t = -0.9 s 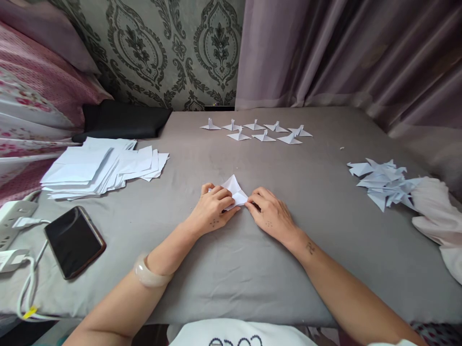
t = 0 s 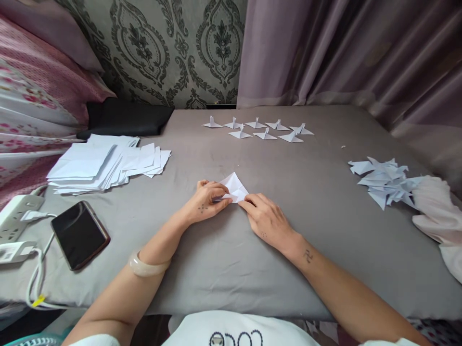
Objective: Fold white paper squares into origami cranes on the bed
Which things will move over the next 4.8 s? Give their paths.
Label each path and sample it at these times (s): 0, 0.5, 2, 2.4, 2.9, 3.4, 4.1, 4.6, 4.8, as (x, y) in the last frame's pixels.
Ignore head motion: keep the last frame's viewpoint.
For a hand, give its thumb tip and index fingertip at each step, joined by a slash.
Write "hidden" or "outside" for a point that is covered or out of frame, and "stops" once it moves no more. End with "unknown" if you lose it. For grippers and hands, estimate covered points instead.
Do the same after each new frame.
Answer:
partly folded white paper crane: (234, 187) (234, 190) (237, 186) (238, 204) (230, 183) (233, 186) (238, 181) (240, 186) (241, 187)
left hand: (232, 200)/(227, 202) (221, 201)/(227, 204) (230, 198)/(238, 194) (235, 198)/(238, 195) (220, 175)/(225, 176) (227, 179)/(228, 183) (226, 183)/(230, 179) (233, 189)/(235, 179) (237, 194)/(238, 185)
right hand: (252, 209)/(239, 206) (252, 209)/(236, 205) (249, 199)/(248, 197) (248, 201)/(243, 199) (250, 188)/(252, 183) (243, 194)/(249, 184) (251, 193)/(246, 188) stops

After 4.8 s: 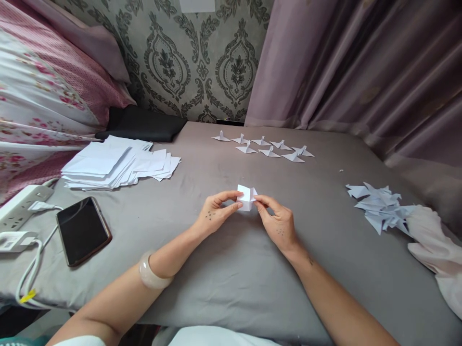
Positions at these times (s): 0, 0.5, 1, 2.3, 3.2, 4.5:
partly folded white paper crane: (246, 198) (247, 200) (246, 207) (248, 216) (247, 203) (249, 205)
left hand: (242, 205)/(243, 196) (242, 203)/(245, 200) (243, 205)/(244, 207) (248, 215)/(239, 215) (248, 210)/(240, 207) (246, 209)/(246, 208)
right hand: (258, 203)/(253, 198) (255, 204)/(252, 200) (251, 206)/(248, 205) (249, 205)/(250, 200) (249, 206)/(246, 206) (250, 209)/(247, 209)

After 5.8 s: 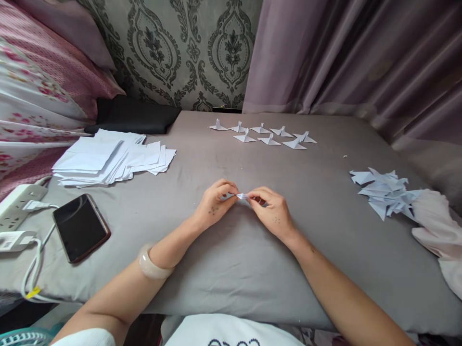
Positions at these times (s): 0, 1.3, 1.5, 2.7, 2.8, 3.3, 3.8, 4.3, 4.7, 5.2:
left hand: (239, 195)/(239, 197) (236, 195)/(236, 197) (236, 195)/(236, 198) (227, 203)/(236, 204) (229, 201)/(235, 202) (238, 196)/(237, 198) (245, 199)/(241, 184) (238, 196)/(241, 197) (231, 204)/(238, 202) (235, 197)/(236, 200)
right hand: (250, 198)/(245, 198) (247, 196)/(247, 200) (247, 195)/(247, 201) (258, 206)/(243, 201) (260, 206)/(245, 203) (256, 204)/(247, 202) (249, 196)/(249, 195) (251, 196)/(248, 190) (254, 205)/(241, 200) (249, 196)/(244, 199)

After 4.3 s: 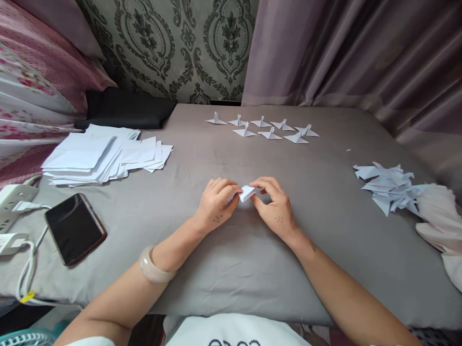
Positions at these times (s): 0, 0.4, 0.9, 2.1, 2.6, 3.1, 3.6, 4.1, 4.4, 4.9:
left hand: (239, 194)/(242, 195) (231, 202)/(239, 199) (235, 195)/(236, 197) (236, 194)/(234, 198) (235, 197)/(242, 200) (221, 201)/(236, 201) (236, 193)/(234, 193) (239, 195)/(236, 195) (242, 190)/(237, 190) (246, 195)/(238, 186)
right hand: (253, 193)/(249, 188) (255, 202)/(242, 198) (250, 194)/(244, 196) (246, 192)/(249, 196) (253, 192)/(244, 189) (252, 198)/(241, 198) (254, 200)/(242, 200) (258, 201)/(246, 201) (263, 191)/(260, 187) (252, 194)/(254, 186)

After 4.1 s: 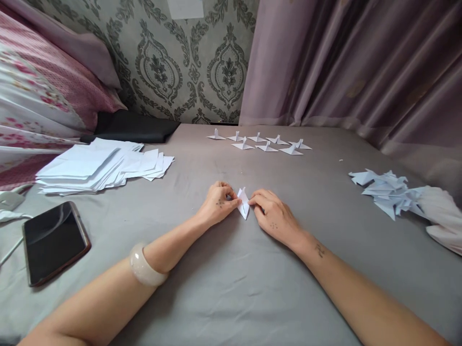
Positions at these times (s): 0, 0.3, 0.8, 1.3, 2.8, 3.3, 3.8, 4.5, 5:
partly folded white paper crane: (243, 203) (247, 194) (251, 190) (245, 187) (250, 197) (248, 194) (249, 195) (252, 202) (255, 208)
left hand: (240, 202)/(237, 202) (244, 191)/(239, 192) (249, 194)/(241, 186) (247, 191)/(244, 190) (250, 197)/(247, 197) (251, 196)/(244, 196) (250, 196)/(241, 194) (256, 203)/(252, 198) (259, 203)/(256, 208)
right hand: (260, 206)/(248, 207) (265, 195)/(261, 191) (255, 193)/(256, 188) (259, 195)/(260, 190) (253, 195)/(252, 198) (254, 202)/(247, 192) (253, 197)/(249, 191) (256, 193)/(256, 196) (256, 194)/(257, 200)

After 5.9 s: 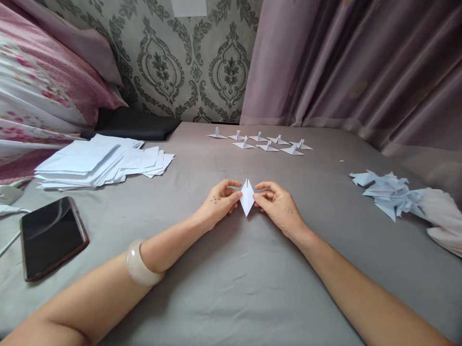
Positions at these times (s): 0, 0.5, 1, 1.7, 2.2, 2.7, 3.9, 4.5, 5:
left hand: (246, 192)/(244, 189) (240, 197)/(244, 195) (238, 195)/(240, 199) (239, 194)/(237, 197) (239, 198)/(238, 199) (238, 196)/(239, 201) (238, 196)/(236, 200) (237, 195)/(242, 194) (236, 204)/(240, 208)
right hand: (253, 195)/(254, 188) (253, 199)/(245, 199) (251, 201)/(246, 204) (250, 196)/(252, 203) (249, 200)/(249, 203) (252, 200)/(248, 205) (249, 199)/(256, 204) (247, 198)/(253, 203) (259, 204)/(245, 200)

